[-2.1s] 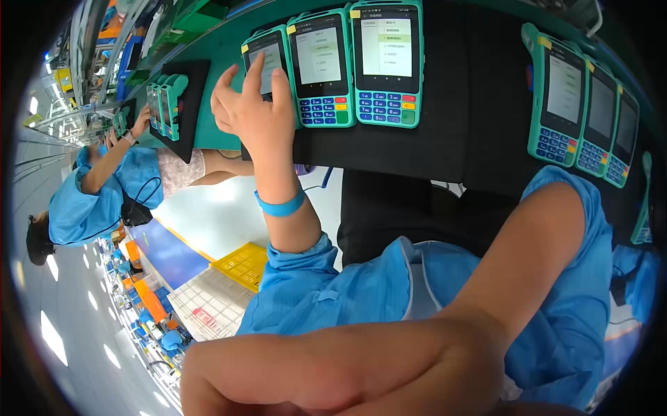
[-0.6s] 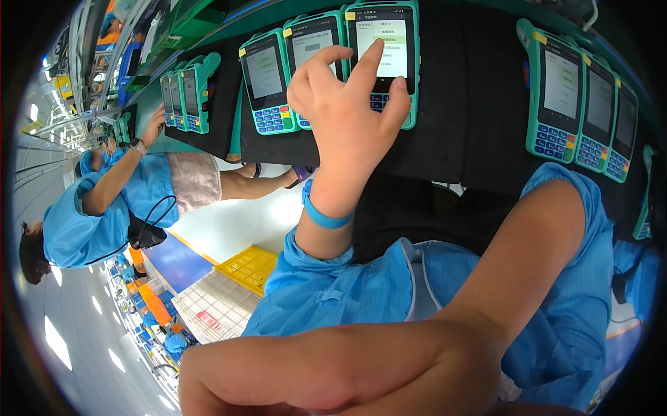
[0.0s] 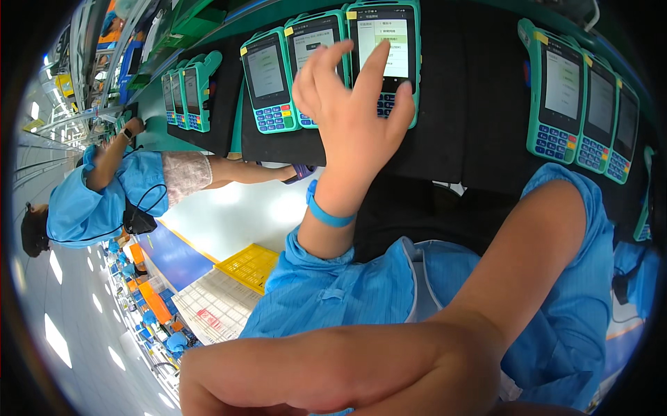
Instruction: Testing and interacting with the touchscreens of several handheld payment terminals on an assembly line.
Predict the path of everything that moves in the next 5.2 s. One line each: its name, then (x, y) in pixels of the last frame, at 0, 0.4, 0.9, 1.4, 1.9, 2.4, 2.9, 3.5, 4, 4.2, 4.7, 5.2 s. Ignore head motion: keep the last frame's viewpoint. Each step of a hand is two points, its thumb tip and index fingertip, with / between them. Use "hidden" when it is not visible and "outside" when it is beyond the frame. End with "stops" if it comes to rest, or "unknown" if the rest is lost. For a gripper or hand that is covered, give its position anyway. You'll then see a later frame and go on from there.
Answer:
left hand: (400, 88)/(387, 54) (322, 124)/(313, 99) (230, 144)/(213, 140) (242, 101)/(243, 96) (230, 106)/(232, 103) (236, 111)/(232, 100) (237, 115)/(238, 108) stops
right hand: outside outside outside outside (315, 381)/(310, 378) (434, 157)/(449, 120) (425, 161)/(431, 114) (427, 172)/(431, 114) (425, 175)/(432, 135) (426, 174)/(433, 135) (428, 176)/(429, 130) unknown

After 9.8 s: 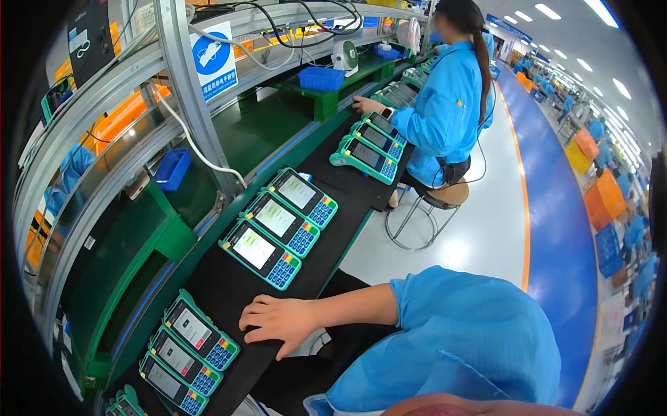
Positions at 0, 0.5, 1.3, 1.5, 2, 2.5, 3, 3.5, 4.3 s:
left hand: outside/(177, 414) outside/(176, 414) outside/(176, 414) outside/(176, 415) outside outside/(179, 411) (182, 408)/(170, 405) (218, 331)/(183, 326) (218, 319)/(187, 318)
right hand: (284, 356)/(252, 340) (284, 356)/(252, 340) (285, 356)/(254, 340) (284, 356)/(253, 339) (286, 358)/(254, 341) (287, 345)/(254, 332) stops

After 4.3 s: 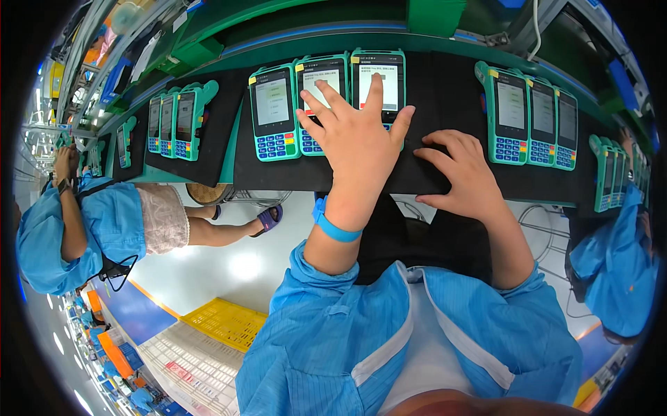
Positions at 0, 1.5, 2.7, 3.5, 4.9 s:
left hand: (409, 108)/(376, 75) (407, 109)/(378, 75) (239, 143)/(234, 135) (229, 135)/(225, 137) (259, 160)/(252, 135)

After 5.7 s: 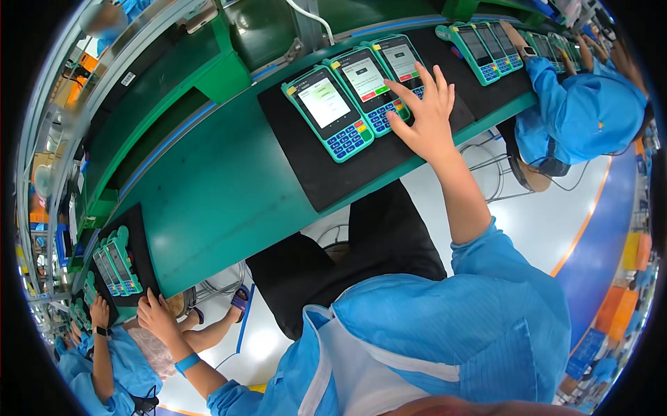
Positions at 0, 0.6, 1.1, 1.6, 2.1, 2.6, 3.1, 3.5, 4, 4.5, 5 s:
black tray with three teal payment terminals: (120, 265) (120, 261) (123, 257) (176, 214) (190, 209) stops
left hand: (159, 299)/(148, 290) (154, 292)/(141, 282) (155, 249)/(154, 257) (261, 184)/(264, 186) (269, 199)/(258, 186) (194, 235)/(179, 222) (192, 238)/(178, 226) (176, 241)/(164, 232) (170, 220)/(152, 209) (179, 206)/(160, 194) (204, 191)/(185, 176)
right hand: (392, 117)/(390, 87) (383, 127)/(386, 91) (394, 123)/(395, 89) (405, 115)/(401, 85) (413, 113)/(408, 84) (259, 186)/(229, 173) (253, 200)/(221, 189) (251, 194)/(221, 181) (251, 186)/(222, 159) stops

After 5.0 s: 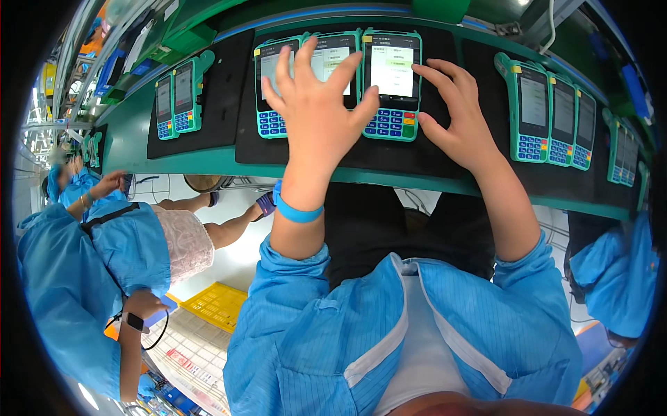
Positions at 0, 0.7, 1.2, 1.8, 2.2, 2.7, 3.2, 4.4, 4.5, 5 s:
left hand: (370, 91)/(358, 61) (292, 98)/(262, 77) (225, 153)/(218, 155) (240, 131)/(228, 138) (228, 99)/(230, 112) (251, 73)/(242, 81) (253, 87)/(240, 90) (197, 107)/(189, 99) (194, 107)/(185, 100) (168, 115)/(163, 105)
right hand: (423, 118)/(419, 71) (423, 115)/(426, 63) (424, 110)/(438, 55) (429, 107)/(440, 55) (430, 105)/(440, 55) (436, 98)/(448, 53) (431, 104)/(438, 60) (446, 100)/(451, 56) stops

